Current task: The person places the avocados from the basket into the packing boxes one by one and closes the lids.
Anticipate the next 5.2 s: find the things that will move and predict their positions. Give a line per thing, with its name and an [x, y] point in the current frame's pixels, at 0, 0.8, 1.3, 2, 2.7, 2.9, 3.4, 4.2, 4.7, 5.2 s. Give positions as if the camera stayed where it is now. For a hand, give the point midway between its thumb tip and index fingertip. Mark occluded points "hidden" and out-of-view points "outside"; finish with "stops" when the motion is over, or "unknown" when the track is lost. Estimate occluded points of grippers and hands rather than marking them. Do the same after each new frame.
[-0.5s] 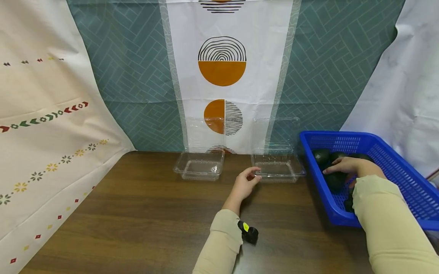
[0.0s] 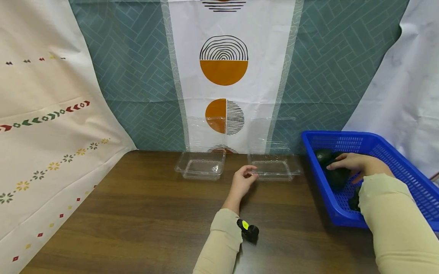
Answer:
dark green avocado: [338, 177] [346, 164] [344, 160] [337, 147] [331, 144] [327, 143] [319, 140] [310, 140] [303, 141] [297, 142]
right hand: [332, 164] [341, 152] [338, 145] [331, 136] [323, 132] [319, 131] [311, 130] [302, 130] [296, 131] [290, 132]

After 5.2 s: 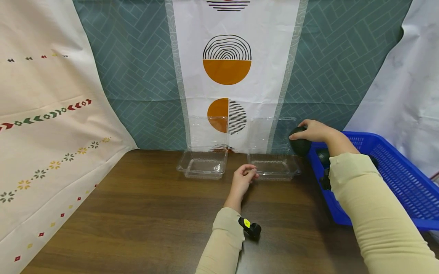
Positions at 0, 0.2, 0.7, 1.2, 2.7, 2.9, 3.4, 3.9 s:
dark green avocado: [300, 142] [297, 142] [292, 144] [290, 145] [285, 157] [284, 160] [282, 164] [281, 166]
right hand: [293, 132] [290, 133] [285, 133] [283, 135] [279, 147] [278, 150] [275, 157] [275, 160]

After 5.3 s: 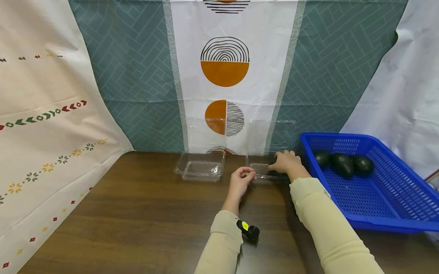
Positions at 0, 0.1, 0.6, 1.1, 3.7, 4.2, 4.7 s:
dark green avocado: [342, 164] [342, 164] [342, 164] hidden hidden hidden [343, 153]
right hand: [271, 163] [270, 163] [270, 158] [301, 130] unknown

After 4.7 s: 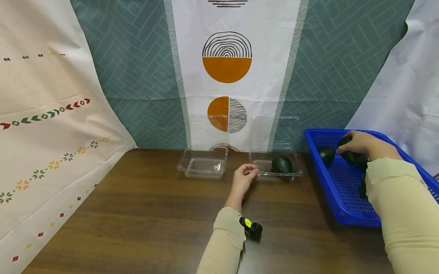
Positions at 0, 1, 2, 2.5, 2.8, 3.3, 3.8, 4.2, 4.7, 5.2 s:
dark green avocado: [348, 150] [336, 139] [317, 134] [309, 134] [304, 135] [298, 136] [293, 137] [287, 138] [281, 139] [276, 140]
right hand: [340, 144] [326, 132] [308, 128] [300, 127] [295, 128] [289, 129] [283, 129] [278, 130] [272, 131] [268, 134]

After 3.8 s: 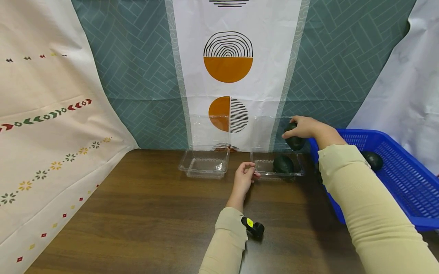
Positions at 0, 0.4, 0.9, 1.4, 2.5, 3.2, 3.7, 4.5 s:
dark green avocado: [294, 136] [289, 138] [282, 139] [278, 140] [268, 151] [265, 155] [264, 159] [263, 162]
right hand: [285, 129] [280, 130] [274, 131] [270, 134] [261, 144] [259, 149] [258, 154] [258, 158]

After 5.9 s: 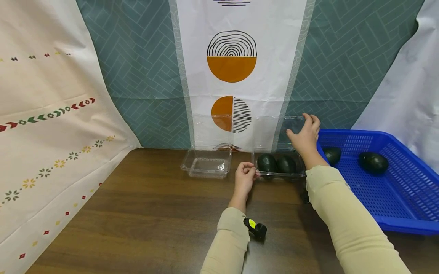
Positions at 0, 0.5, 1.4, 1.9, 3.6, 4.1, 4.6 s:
clear plastic clamshell box: [279, 166] [276, 164] [274, 163] [274, 161] [288, 158] stops
clear plastic clamshell box: [207, 164] [207, 164] [207, 164] [207, 164] [207, 164] [209, 163] [234, 166]
left hand: [253, 168] [249, 166] [244, 163] [248, 165] [262, 166] [183, 154] [213, 163]
right hand: [294, 122] [298, 128] [301, 154] [298, 164] [309, 168] [297, 142] [378, 104]

